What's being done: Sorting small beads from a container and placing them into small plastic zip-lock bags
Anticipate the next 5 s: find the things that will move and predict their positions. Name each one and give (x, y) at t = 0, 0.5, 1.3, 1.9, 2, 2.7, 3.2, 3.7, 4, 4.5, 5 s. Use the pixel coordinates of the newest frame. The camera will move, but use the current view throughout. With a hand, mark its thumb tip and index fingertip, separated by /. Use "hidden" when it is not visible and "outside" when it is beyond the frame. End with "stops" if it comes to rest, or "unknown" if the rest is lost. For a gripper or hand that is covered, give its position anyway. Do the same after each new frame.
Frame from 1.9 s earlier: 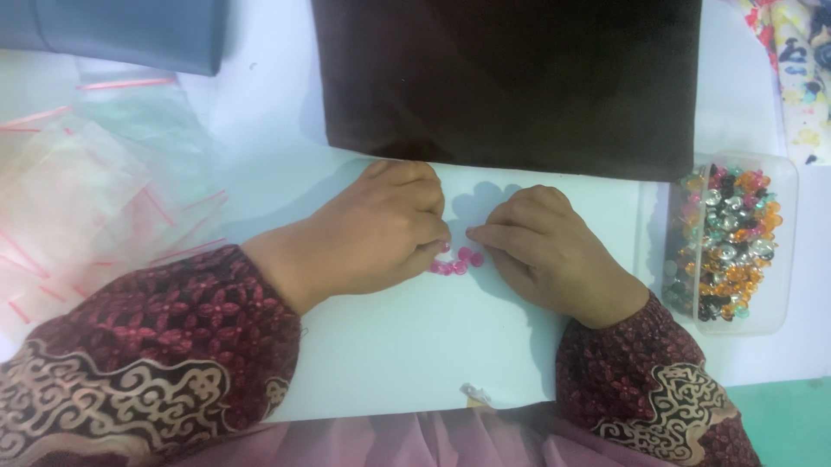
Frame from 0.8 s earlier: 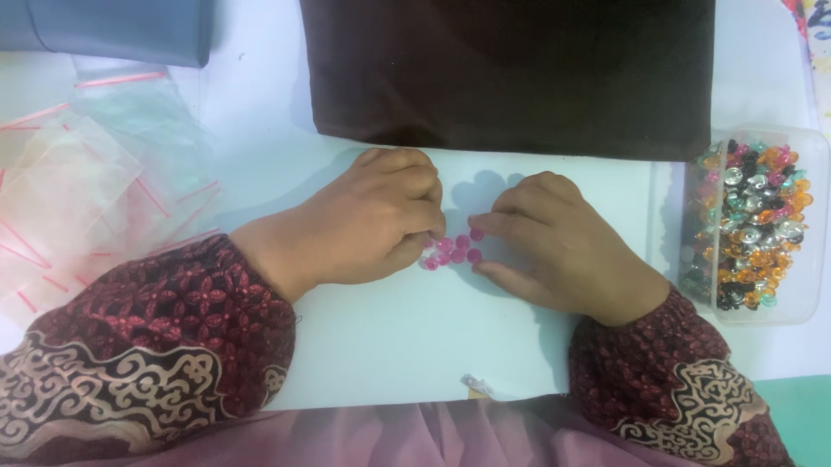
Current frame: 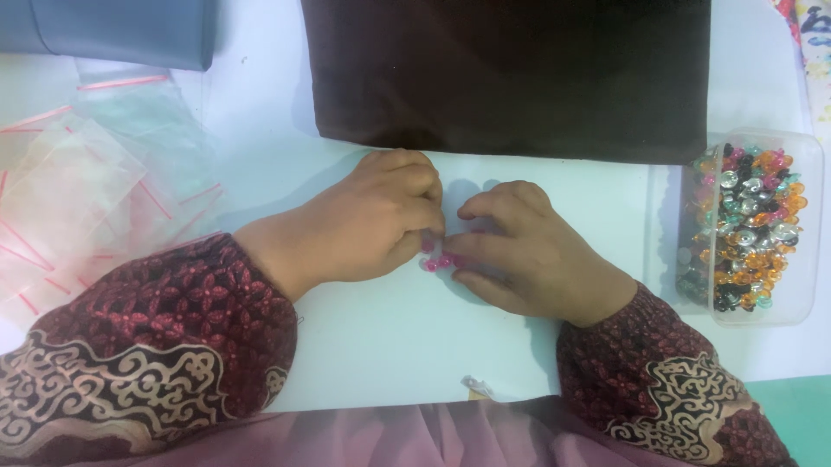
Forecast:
cluster of pink beads: (440, 258) (442, 258) (454, 239) stops
small pink bead: hidden hidden hidden hidden hidden hidden (823, 226) (617, 213) (433, 213) (435, 216) hidden
small pink bead: hidden hidden hidden hidden hidden hidden outside (662, 249) (463, 211) (450, 213) hidden
left hand: (425, 224)/(433, 243) (420, 221)/(434, 244) (453, 234)/(469, 237) (668, 273)/(667, 260) (705, 262)/(702, 245) (739, 226)/(729, 214) outside (625, 219)/(629, 217) (436, 223)/(442, 219) (435, 227)/(437, 212) (424, 212)/(441, 216)
right hand: (453, 266)/(452, 254) (456, 261)/(454, 259) (492, 277)/(498, 259) (829, 243)/(830, 228) (808, 236)/(810, 218) (789, 231)/(794, 220) outside (652, 249)/(672, 252) (466, 215)/(474, 218) (457, 219)/(459, 217) (510, 189)/(483, 196)

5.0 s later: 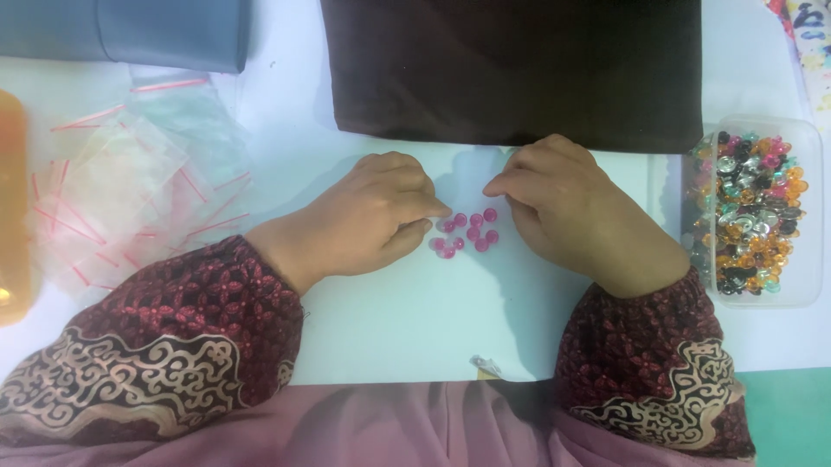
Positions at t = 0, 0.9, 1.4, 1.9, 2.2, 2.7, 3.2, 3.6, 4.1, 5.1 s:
left hand: (430, 216)/(447, 219) (415, 223)/(446, 223) (415, 220)/(442, 228) (412, 226)/(440, 227) (409, 218)/(444, 226) (418, 229)/(456, 248) (409, 219)/(441, 226) (409, 223)/(444, 234) (406, 222)/(442, 236) (436, 261)/(461, 244)
right hand: (514, 192)/(488, 198) (493, 219)/(458, 229) (493, 228)/(459, 236) (485, 234)/(452, 235) (490, 225)/(458, 230) (485, 231)/(461, 237) (503, 202)/(469, 195) (502, 205)/(474, 202) (515, 220)/(484, 216) (503, 226)/(467, 238)

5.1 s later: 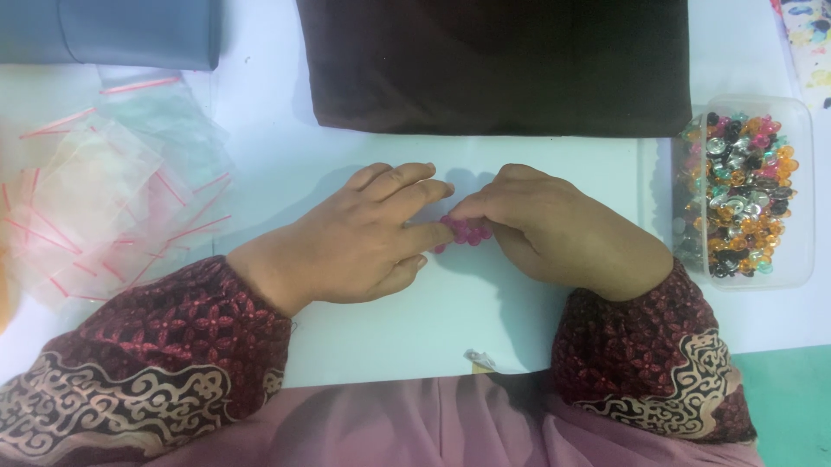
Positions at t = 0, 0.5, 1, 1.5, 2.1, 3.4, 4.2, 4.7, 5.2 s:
left hand: (422, 257)/(447, 238) (425, 259)/(445, 239) (426, 258)/(457, 235) (420, 250)/(448, 240) (422, 254)/(444, 242) (404, 232)/(427, 237) (407, 235)/(438, 231) stops
right hand: (489, 218)/(453, 232) (490, 218)/(455, 231) (483, 219)/(451, 232) (486, 216)/(451, 221) (488, 216)/(449, 222) (469, 234)/(442, 237) (485, 223)/(451, 228) (474, 252)/(451, 245) (462, 236)/(459, 239)

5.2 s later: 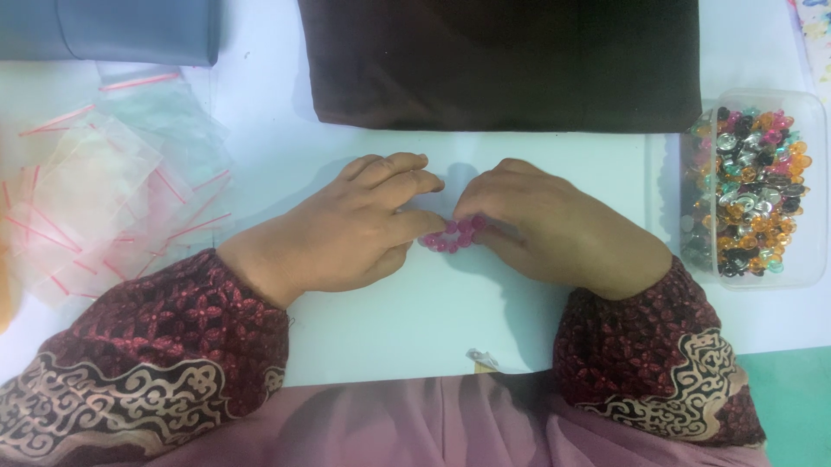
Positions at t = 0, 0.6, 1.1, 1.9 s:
right hand: (464, 232)/(461, 236) (465, 237)/(460, 231) (443, 257)/(427, 225) (487, 215)/(451, 183)

